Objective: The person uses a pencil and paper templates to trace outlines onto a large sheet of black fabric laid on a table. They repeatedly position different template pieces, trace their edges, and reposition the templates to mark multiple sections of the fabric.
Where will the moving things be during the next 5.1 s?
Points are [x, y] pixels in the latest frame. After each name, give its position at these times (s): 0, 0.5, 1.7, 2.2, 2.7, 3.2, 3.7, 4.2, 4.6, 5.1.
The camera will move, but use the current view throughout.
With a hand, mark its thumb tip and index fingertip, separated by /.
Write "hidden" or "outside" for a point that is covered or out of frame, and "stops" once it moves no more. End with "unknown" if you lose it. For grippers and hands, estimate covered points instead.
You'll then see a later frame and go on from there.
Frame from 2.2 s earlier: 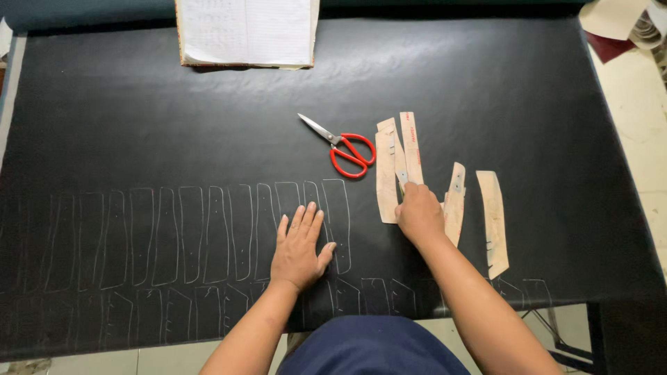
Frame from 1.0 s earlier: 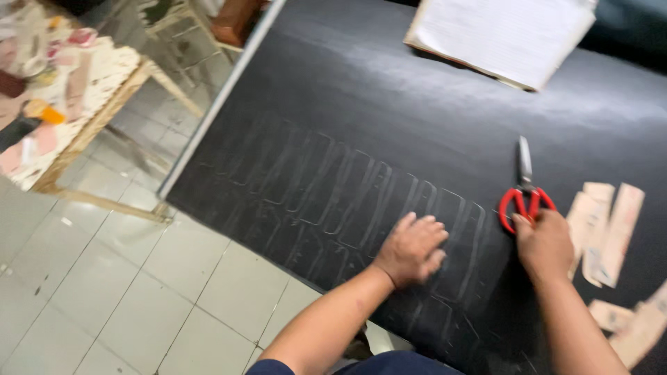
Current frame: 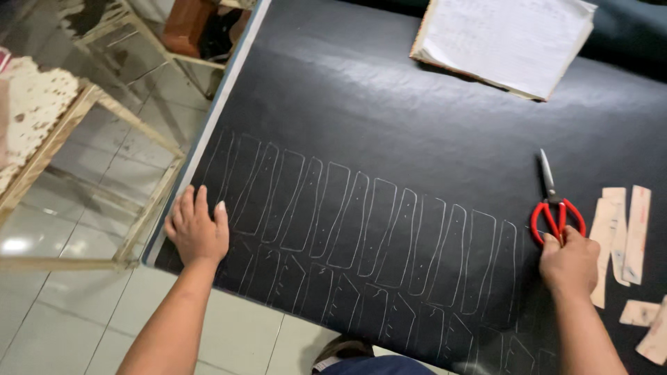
thin yellow pencil: hidden hidden [452, 265] [447, 234] [441, 233] [494, 250] [497, 252] [569, 265] [543, 266] [498, 255]
left hand: [222, 203]/[201, 184] [228, 206]/[207, 186] [258, 161]/[250, 133] [249, 164]/[243, 137] [245, 163]/[238, 136] [243, 161]/[235, 135] stops
right hand: [547, 233]/[569, 226] [414, 281]/[431, 266] [444, 255]/[446, 250] [436, 223]/[439, 221] [429, 224]/[430, 224] [483, 235]/[486, 235] [483, 238]/[485, 241] [562, 249]/[566, 252] [532, 251]/[536, 254] [484, 243]/[488, 244]

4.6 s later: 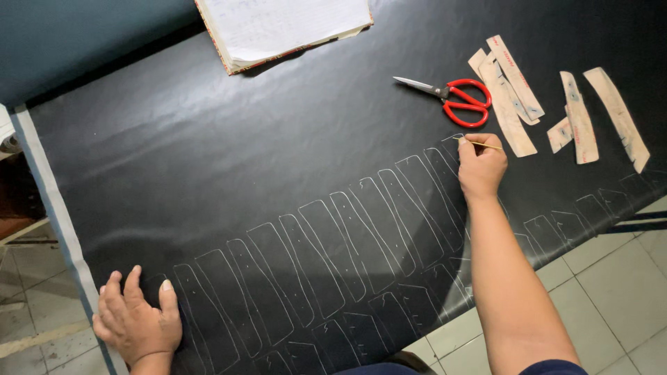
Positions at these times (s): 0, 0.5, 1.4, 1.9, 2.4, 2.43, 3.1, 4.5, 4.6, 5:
thin yellow pencil: [480, 144] [445, 167] [336, 210] [281, 227] [260, 243] [253, 246] [225, 258] outside outside outside
left hand: [168, 287]/[135, 270] [168, 285]/[134, 269] [170, 281]/[136, 264] [170, 278]/[136, 261] [168, 277]/[134, 261] [168, 277]/[134, 261] [166, 277]/[127, 261] [117, 285]/[96, 266] stops
right hand: [463, 139]/[468, 139] [428, 167]/[432, 165] [322, 209]/[324, 207] [269, 226]/[270, 223] [244, 246]/[246, 243] [238, 248]/[239, 245] [210, 256]/[213, 254] outside outside outside

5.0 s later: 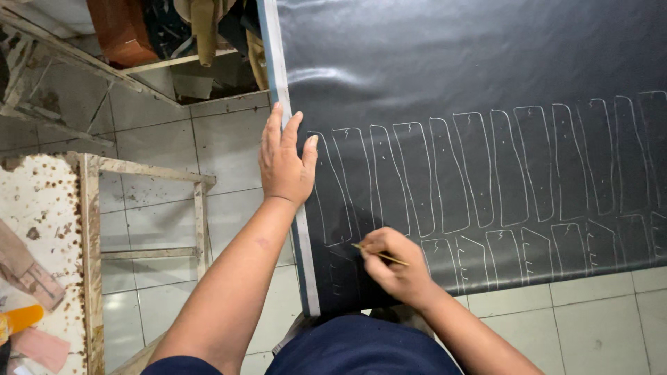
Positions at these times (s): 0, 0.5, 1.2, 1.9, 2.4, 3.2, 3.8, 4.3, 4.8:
thin yellow pencil: [381, 255] [428, 256] [487, 253] [540, 250] [536, 254] [600, 252] [644, 238] outside outside
left hand: [314, 140]/[298, 115] [314, 141]/[299, 115] [313, 143]/[299, 117] [313, 145]/[298, 120] [310, 147]/[296, 120] [303, 148]/[290, 121] [303, 142]/[289, 118] [414, 146]/[386, 117] [415, 149]/[386, 119]
right hand: [369, 255]/[372, 254] [413, 250]/[417, 247] [470, 244]/[477, 243] [525, 237]/[533, 238] [522, 240]/[529, 242] [585, 236]/[592, 241] [631, 223]/[636, 226] outside outside

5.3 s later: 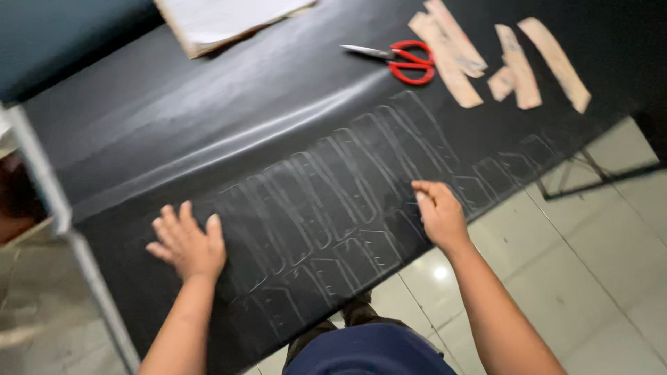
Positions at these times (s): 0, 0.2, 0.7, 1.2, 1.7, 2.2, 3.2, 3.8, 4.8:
thin yellow pencil: [429, 196] [391, 205] [388, 202] [387, 245] [442, 257] [516, 210] [546, 210] [515, 168] [483, 168]
left hand: [215, 217]/[182, 200] [230, 250]/[209, 232] [174, 299]/[156, 282] [236, 257]/[220, 238] [290, 222]/[278, 198] [349, 192]/[334, 171] [433, 164]/[428, 139] [433, 163]/[426, 138] [427, 195]/[413, 171]
right hand: [421, 195]/[418, 183] [383, 219]/[386, 198] [372, 218]/[382, 196] [375, 257]/[382, 240] [430, 263]/[432, 252] [503, 215]/[500, 203] [536, 214]/[531, 201] [513, 177]/[510, 156] [477, 179]/[474, 157]

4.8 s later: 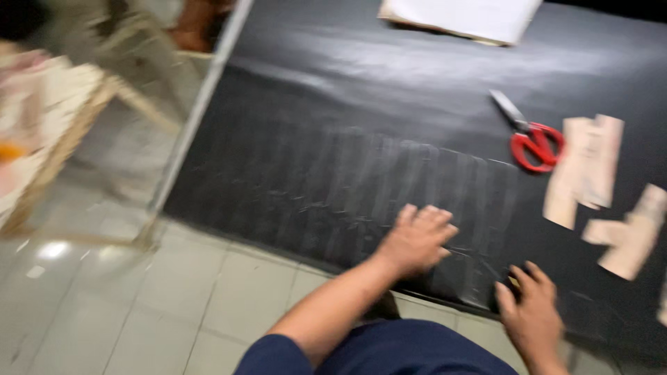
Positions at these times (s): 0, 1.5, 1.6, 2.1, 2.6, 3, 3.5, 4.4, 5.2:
red-handled scissors: [526, 132] [482, 118] [466, 117] [472, 116] stops
thin yellow pencil: [515, 284] outside outside [629, 271] [568, 270] [521, 268] [518, 269] hidden [544, 252]
tapered paper template with a dot: [637, 233] [664, 233] outside [615, 235] [561, 217] [563, 221] [563, 221] [558, 220] [530, 224]
long curved plain paper template: [567, 175] [567, 175] [567, 175] [582, 165] [606, 171] stops
straight paper template with red print: [606, 161] [606, 161] [606, 161] [607, 157] [623, 153] stops
left hand: [445, 254]/[452, 227] [464, 160]/[462, 154] [447, 159]/[445, 152] [460, 233]/[460, 209] [464, 232]/[464, 209] [464, 232]/[465, 210] [464, 232]/[465, 210] [464, 232]/[464, 209] [504, 260]/[510, 227]
right hand: [500, 287]/[516, 270] [651, 267]/outside [665, 264]/outside [630, 252]/[638, 256] [556, 250]/[541, 254] [513, 270]/[503, 262] [510, 271]/[501, 263] [555, 245]/[570, 236] [533, 263]/[536, 238]

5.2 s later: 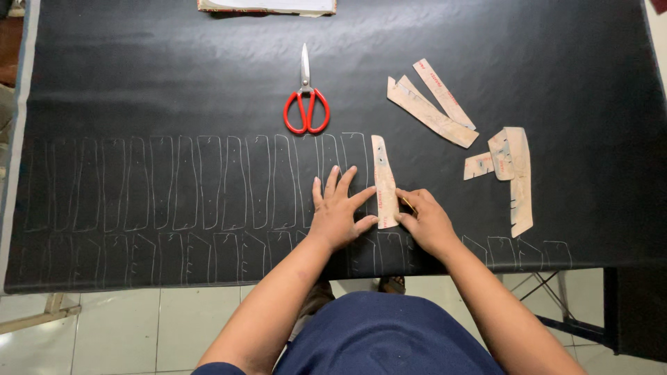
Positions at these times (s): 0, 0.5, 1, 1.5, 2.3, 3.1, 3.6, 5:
thin yellow pencil: [406, 203] [404, 204] [404, 205] [405, 206] [402, 198] [377, 169] [380, 133] [403, 230]
left hand: [374, 222]/[372, 190] [373, 221]/[372, 189] [372, 223]/[371, 191] [371, 224]/[372, 192] [377, 221]/[381, 207] [386, 218]/[379, 201] [386, 218]/[386, 200] [376, 223]/[380, 200]
right hand: [399, 216]/[398, 192] [395, 216]/[394, 191] [395, 218]/[395, 193] [395, 219]/[394, 193] [394, 205]/[394, 194] [373, 173]/[374, 171] [375, 131]/[375, 129] [403, 234]/[399, 227]

